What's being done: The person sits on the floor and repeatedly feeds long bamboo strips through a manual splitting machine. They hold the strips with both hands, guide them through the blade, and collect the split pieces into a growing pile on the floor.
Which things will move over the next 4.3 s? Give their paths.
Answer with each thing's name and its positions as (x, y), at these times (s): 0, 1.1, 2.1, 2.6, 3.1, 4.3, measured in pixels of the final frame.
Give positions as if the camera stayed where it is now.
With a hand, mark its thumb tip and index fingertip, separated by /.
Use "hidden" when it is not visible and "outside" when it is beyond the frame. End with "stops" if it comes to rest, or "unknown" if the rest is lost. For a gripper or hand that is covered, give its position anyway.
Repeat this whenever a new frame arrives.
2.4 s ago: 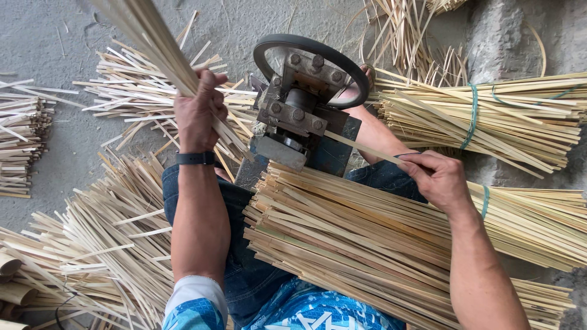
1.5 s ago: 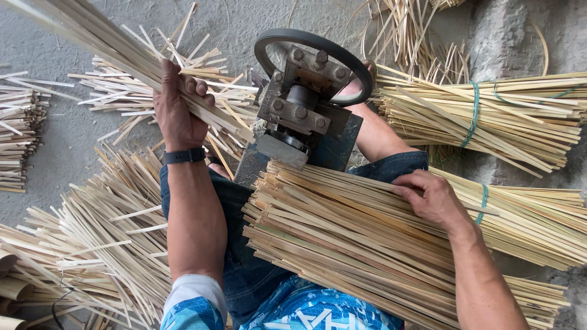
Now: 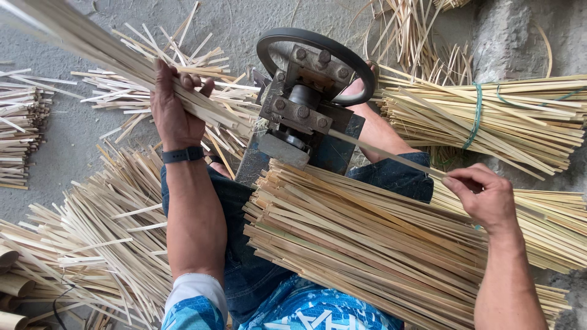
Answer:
bunch of split bamboo strips: (133, 64) (140, 63) (144, 61) (199, 65) (162, 65) (190, 63)
thin bamboo strip: hidden hidden (423, 168) (215, 76) hidden hidden
left hand: (155, 66)/(173, 74) (166, 59)/(179, 72) (170, 61)/(182, 73) (220, 65)/(221, 64) (172, 63)/(188, 63) (226, 75)/(218, 63)
right hand: (441, 183)/(444, 181) (439, 183)/(438, 181) (428, 174)/(429, 170) (383, 192)/(383, 181) (395, 197)/(397, 195) (395, 174)/(403, 163)

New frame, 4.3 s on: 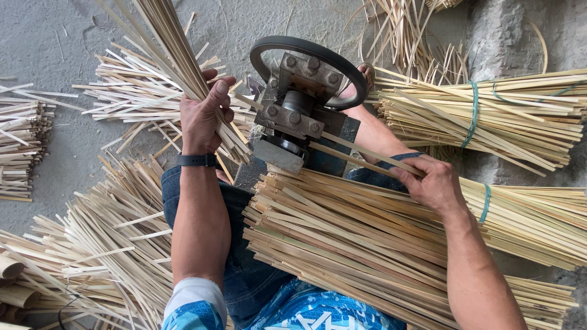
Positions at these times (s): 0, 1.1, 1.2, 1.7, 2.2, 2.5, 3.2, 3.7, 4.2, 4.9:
bunch of split bamboo strips: (186, 72) (184, 73) (184, 74) (147, 72) (187, 77) (190, 78) (171, 75) (184, 78) (186, 76) (155, 77)
thin bamboo strip: (376, 169) (243, 97) (207, 79) hidden hidden hidden hidden hidden hidden hidden
thin bamboo strip: hidden hidden hidden (423, 171) (375, 155) (218, 87) hidden hidden hidden hidden
thin bamboo strip: hidden hidden hidden hidden hidden hidden (367, 151) (184, 74) hidden hidden
thin bamboo strip: hidden hidden hidden hidden hidden hidden hidden (396, 190) (385, 158) (119, 56)
left hand: (221, 82)/(214, 71) (208, 73)/(209, 71) (209, 73)/(209, 71) (167, 70)/(179, 83) (213, 79)/(208, 72) (212, 78)/(210, 73) (186, 76)/(193, 83) (200, 76)/(203, 78) (211, 79)/(207, 74) (176, 71)/(185, 77)
right hand: (392, 174)/(400, 163) (385, 190)/(386, 174) (385, 194)/(384, 187) (440, 183)/(442, 180) (404, 171)/(404, 159) (379, 195)/(381, 186) (396, 173)/(401, 162) (405, 195)/(406, 194) (403, 168)/(406, 162) (413, 197)/(412, 191)

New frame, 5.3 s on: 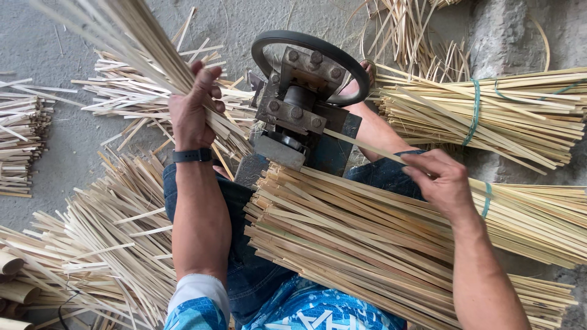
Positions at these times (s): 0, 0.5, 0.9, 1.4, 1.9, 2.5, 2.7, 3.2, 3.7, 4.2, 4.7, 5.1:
bunch of split bamboo strips: (174, 70) (195, 74) (153, 69) (190, 71) (188, 77) (181, 74) (197, 74) (187, 75) (166, 73) (183, 72) (184, 72) (151, 70)
thin bamboo strip: (385, 154) (195, 71) hidden hidden hidden hidden hidden hidden hidden hidden hidden hidden
thin bamboo strip: hidden hidden (405, 188) (369, 149) (188, 70) hidden hidden hidden hidden hidden hidden hidden
thin bamboo strip: hidden hidden hidden hidden hidden (405, 160) (362, 144) (183, 64) hidden hidden hidden hidden
thin bamboo strip: hidden hidden hidden hidden hidden hidden hidden (411, 181) (415, 167) (378, 144) (184, 61) hidden
thin bamboo strip: hidden hidden hidden hidden hidden hidden hidden hidden (406, 171) (397, 164) (423, 162) (380, 151)
left hand: (207, 71)/(201, 61) (219, 75)/(219, 71) (172, 70)/(181, 78) (220, 77)/(214, 69) (205, 71)/(205, 67) (209, 74)/(203, 69) (224, 77)/(217, 68) (195, 62)/(203, 65) (188, 66)/(196, 71) (210, 74)/(207, 70) (205, 70)/(207, 66) (175, 65)/(182, 71)
right hand: (406, 170)/(408, 158) (383, 194)/(382, 190) (409, 192)/(407, 188) (387, 167)/(393, 151) (388, 206)/(394, 199) (416, 173)/(416, 166) (396, 178)/(405, 169) (425, 189)/(424, 179) (438, 179)/(442, 176) (416, 168)/(423, 163) (440, 174)/(442, 167) (404, 162)/(405, 157)

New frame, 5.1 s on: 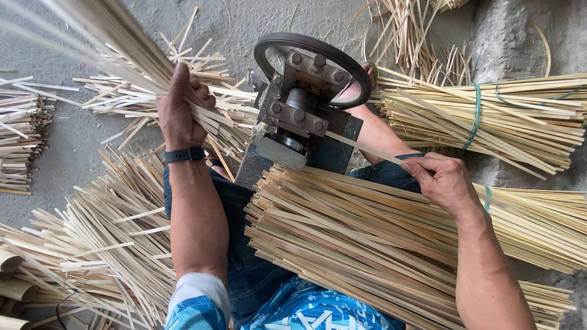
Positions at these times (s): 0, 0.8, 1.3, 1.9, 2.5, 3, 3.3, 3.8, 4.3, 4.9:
bunch of split bamboo strips: (154, 70) (155, 72) (195, 72) (159, 71) (189, 70) (179, 70) (189, 70) (151, 65) (189, 69) (185, 72)
thin bamboo strip: hidden (422, 170) (237, 89) hidden hidden hidden hidden hidden hidden hidden
thin bamboo strip: hidden hidden hidden (401, 161) (193, 67) hidden hidden hidden hidden hidden
thin bamboo strip: hidden hidden hidden hidden (401, 190) (388, 157) (332, 132) hidden hidden hidden
thin bamboo strip: hidden hidden hidden hidden hidden hidden hidden (420, 175) (365, 147) (182, 61)
left hand: (178, 65)/(185, 71) (177, 64)/(188, 71) (224, 76)/(221, 68) (188, 66)/(194, 71) (218, 74)/(220, 72) (207, 74)/(204, 71) (224, 75)/(221, 73) (172, 66)/(186, 73) (226, 82)/(224, 74) (208, 70)/(213, 72)
right hand: (405, 165)/(406, 160) (442, 176)/(441, 177) (383, 190)/(384, 179) (414, 168)/(416, 164) (399, 193)/(396, 188) (401, 168)/(402, 160) (388, 187)/(391, 172) (440, 186)/(440, 181) (395, 181)/(399, 163) (438, 184)/(440, 178)

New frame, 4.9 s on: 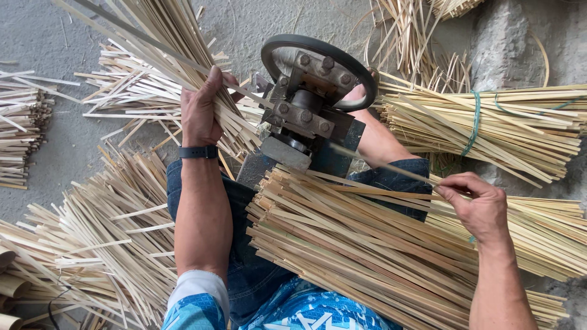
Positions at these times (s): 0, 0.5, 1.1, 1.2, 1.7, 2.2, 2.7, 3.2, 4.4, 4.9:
bunch of split bamboo strips: (191, 72) (150, 68) (194, 73) (197, 72) (191, 68) (179, 70) (194, 70) (155, 66) (163, 64) (189, 69)
thin bamboo strip: (422, 179) (414, 185) (400, 166) (382, 160) (191, 64) hidden hidden hidden hidden hidden
thin bamboo strip: hidden hidden hidden hidden (408, 191) (391, 162) (188, 61) hidden hidden hidden
thin bamboo strip: hidden hidden hidden hidden hidden hidden (397, 195) (416, 167) hidden hidden
thin bamboo strip: hidden hidden hidden hidden hidden hidden hidden hidden (402, 196) (415, 196)
left hand: (213, 70)/(218, 72) (175, 68)/(179, 72) (232, 86)/(228, 80) (235, 88)/(231, 80) (218, 70)/(220, 70) (210, 73)/(216, 75) (223, 76)/(224, 76) (186, 69)/(191, 71) (200, 74)/(199, 70) (220, 82)/(215, 76)
right hand: (438, 190)/(440, 183) (427, 196)/(429, 192) (409, 176)/(414, 174) (398, 179)/(402, 165) (415, 197)/(412, 196) (397, 173)/(401, 167) (400, 198)/(402, 193) (424, 178)/(428, 177) (409, 193)/(409, 187) (421, 205)/(422, 196)

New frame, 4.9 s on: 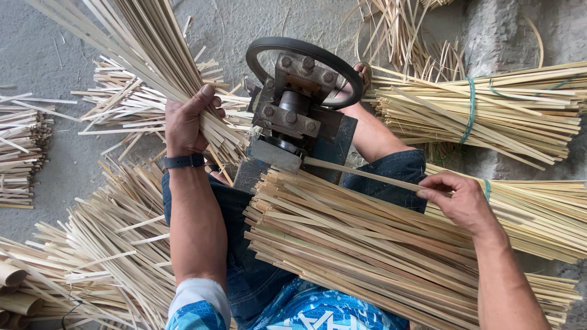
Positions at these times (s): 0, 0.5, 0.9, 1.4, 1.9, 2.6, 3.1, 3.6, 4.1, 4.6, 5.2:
bunch of split bamboo strips: (176, 77) (184, 78) (170, 69) (267, 125) (368, 107) (403, 126) (68, 84) (161, 72) (156, 55) outside (151, 250)
thin bamboo strip: (413, 187) (405, 163) (408, 168) (411, 158) hidden hidden hidden hidden hidden hidden hidden
thin bamboo strip: hidden hidden hidden hidden hidden hidden (401, 163) (384, 154) hidden hidden hidden
left hand: (208, 88)/(204, 82) (221, 93)/(216, 83) (214, 94)/(207, 84) (287, 193)/(292, 180) (362, 177)/(367, 163) (377, 180)/(375, 160) (154, 107)/(131, 81) (213, 105)/(200, 90) (196, 58)/(206, 61) (31, 190)/(9, 188) (160, 298)/(159, 291)
right hand: (419, 195)/(420, 186) (405, 170)/(409, 166) (407, 174)/(410, 165) (445, 193)/(445, 187) (499, 193)/(468, 199) outside (409, 169)/(414, 165) (399, 160)/(403, 160) (370, 179)/(370, 174) (369, 167)/(372, 165) (368, 162)/(366, 162)

